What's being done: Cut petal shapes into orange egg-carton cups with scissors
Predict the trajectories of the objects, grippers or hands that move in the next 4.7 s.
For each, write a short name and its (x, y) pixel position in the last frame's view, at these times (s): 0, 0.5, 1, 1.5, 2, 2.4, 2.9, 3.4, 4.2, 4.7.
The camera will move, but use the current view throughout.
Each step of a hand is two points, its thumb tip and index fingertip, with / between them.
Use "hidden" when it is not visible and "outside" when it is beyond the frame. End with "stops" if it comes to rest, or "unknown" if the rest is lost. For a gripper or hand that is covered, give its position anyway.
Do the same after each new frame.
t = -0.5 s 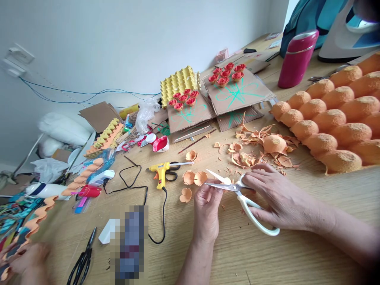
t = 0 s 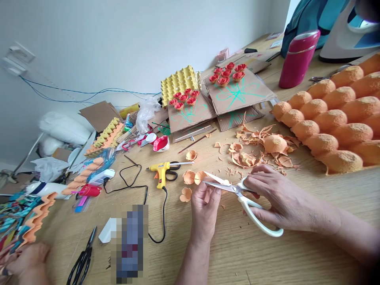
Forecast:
white-handled scissors: (237, 190) (239, 190) (238, 191) (243, 169) (243, 169) (249, 164) (250, 167) (237, 186) (234, 188) (235, 189)
orange egg-carton petal cup: (223, 185) (220, 187) (214, 189) (226, 192) (234, 197) (235, 191) (233, 185) (211, 181) stops
left hand: (221, 186)/(223, 184) (222, 188)/(223, 190) (220, 188)/(222, 188) (230, 190)/(227, 178) (246, 201)/(237, 185) (248, 200)/(232, 175) (245, 194)/(230, 178) (218, 185)/(205, 172) (225, 188)/(209, 173) (226, 189)/(211, 174)
right hand: (244, 206)/(252, 204) (246, 207)/(251, 201) (245, 204)/(254, 204) (244, 192)/(247, 191) (239, 197)/(245, 193) (242, 194)/(245, 181) (243, 190)/(246, 185) (240, 205)/(253, 203) (240, 207)/(248, 203) (240, 211)/(249, 204)

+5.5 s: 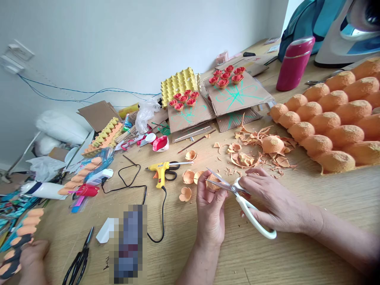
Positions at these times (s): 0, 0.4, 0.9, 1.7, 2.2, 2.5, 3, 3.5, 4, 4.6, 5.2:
white-handled scissors: (235, 189) (236, 189) (235, 189) (251, 163) (252, 160) (248, 164) (252, 163) (252, 226) (249, 203) (236, 195) (239, 166)
orange egg-carton petal cup: (213, 183) (211, 182) (210, 178) (232, 184) (234, 184) (235, 189) (216, 185) (188, 185) (189, 183) (194, 184) (240, 201)
left hand: (225, 188)/(210, 174) (223, 187)/(207, 173) (217, 185)/(204, 171) (240, 191)/(228, 175) (221, 184)/(221, 175) (228, 186)/(227, 177) (214, 185)/(209, 175) (187, 189)/(181, 179) (189, 188)/(182, 178) (195, 189)/(190, 182) (235, 211)/(243, 213)
right hand: (240, 210)/(249, 205) (240, 206)/(250, 204) (240, 204)/(252, 206) (240, 183)/(240, 176) (241, 181)/(242, 176) (241, 190)/(244, 182) (250, 179)/(249, 180) (259, 236)/(268, 238) (252, 211)/(262, 211) (239, 198)/(249, 197) (241, 174)/(251, 172)

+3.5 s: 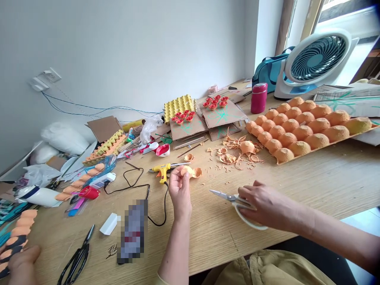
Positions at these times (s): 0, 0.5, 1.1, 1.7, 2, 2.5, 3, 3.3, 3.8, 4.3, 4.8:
white-handled scissors: (234, 199) (232, 186) (223, 183) (225, 161) (225, 165) stops
orange egg-carton petal cup: (188, 172) (189, 172) (192, 174) (226, 186) (220, 183) (215, 183) (183, 183) (193, 186) (197, 188) stops
small orange egg-carton petal cup: (184, 185) (184, 185) (184, 185) (184, 185) (184, 185) (184, 185) (184, 185) (184, 185) (185, 186) (193, 183) (195, 185)
left hand: (188, 172)/(183, 168) (188, 174)/(183, 169) (193, 175)/(189, 172) (222, 192)/(227, 191) (217, 189)/(221, 189) (212, 188)/(215, 190) (183, 188)/(186, 186) (191, 191)/(195, 191) (184, 193)/(183, 185) (191, 191)/(195, 188) (196, 193)/(199, 191)
right hand: (238, 205)/(245, 206) (234, 191)/(242, 192) (226, 184)/(233, 184) (226, 167)/(234, 166) (229, 171)/(235, 170) stops

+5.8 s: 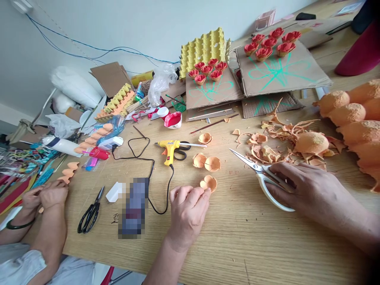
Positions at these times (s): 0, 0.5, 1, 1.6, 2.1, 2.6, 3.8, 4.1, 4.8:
white-handled scissors: (261, 169) (260, 169) (260, 170) (259, 171) (274, 175) (281, 163) (255, 175) stops
orange egg-carton petal cup: (210, 184) (210, 184) (207, 183) (202, 180) (196, 178) stops
small orange egg-carton petal cup: (208, 183) (209, 184) (207, 182) (202, 179) (197, 177) stops
orange egg-carton cup: (213, 164) (213, 164) (213, 164) (213, 164) (232, 166) (241, 167) (237, 166) (242, 169) (246, 171)
left hand: (206, 193)/(213, 190) (207, 194)/(211, 190) (210, 189)/(208, 175) (212, 179)/(212, 167) (229, 164)/(233, 167) (241, 168)/(234, 169) (239, 168)/(231, 170) (244, 171)/(238, 169) (246, 174)/(241, 171)
right hand: (266, 183)/(275, 180) (265, 183)/(274, 180) (265, 183)/(274, 180) (265, 184)/(273, 182) (274, 185)/(279, 196) (285, 174)/(284, 187) (259, 190)/(267, 185) (259, 194)/(267, 187) (260, 197)/(268, 190)

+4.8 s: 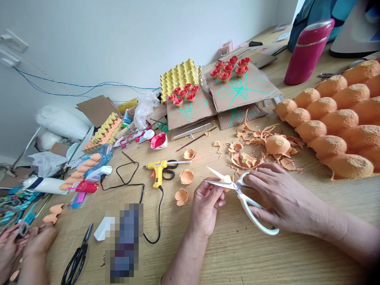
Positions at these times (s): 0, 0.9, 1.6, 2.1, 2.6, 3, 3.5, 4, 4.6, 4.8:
white-handled scissors: (237, 186) (239, 190) (239, 192) (239, 192) (238, 189) (243, 179) (242, 178) (247, 174) (246, 175) (242, 179)
orange egg-carton cup: (225, 183) (224, 185) (223, 189) (222, 189) (219, 189) (227, 193) (236, 202) (236, 197) (232, 188) (221, 183)
left hand: (224, 186)/(221, 183) (222, 187)/(220, 185) (227, 189)/(224, 191) (225, 190)/(222, 193) (221, 189)/(220, 191) (225, 191)/(223, 181) (237, 200)/(236, 188) (248, 207)/(236, 178) (241, 198)/(229, 175) (229, 191)/(218, 172)
right hand: (243, 206)/(250, 196) (245, 209)/(250, 202) (245, 212)/(254, 206) (246, 212)/(252, 204) (244, 205)/(253, 204) (248, 192)/(251, 194) (243, 200)/(245, 195) (241, 197)/(245, 192) (245, 196)/(249, 193) (242, 201)/(245, 197)

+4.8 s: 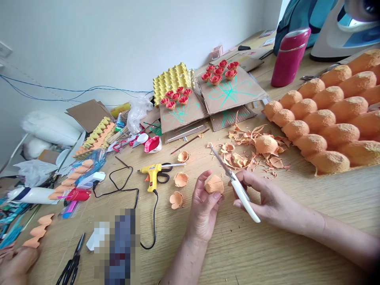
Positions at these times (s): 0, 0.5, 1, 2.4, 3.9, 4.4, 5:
white-handled scissors: (233, 179) (230, 189) (229, 190) (233, 198) (231, 196) (233, 195) (241, 167)
orange egg-carton cup: (214, 184) (203, 184) (200, 184) (210, 191) (202, 186) (202, 185) (224, 191)
left hand: (221, 191)/(210, 173) (209, 189)/(199, 175) (207, 188)/(198, 177) (218, 196)/(207, 187) (208, 191)/(198, 179) (206, 189)/(198, 176) (231, 198)/(221, 183)
right hand: (234, 200)/(236, 197) (232, 207)/(243, 206) (232, 207)/(242, 205) (235, 221)/(238, 211) (234, 211)/(246, 215) (234, 205)/(247, 212) (235, 200)/(236, 186)

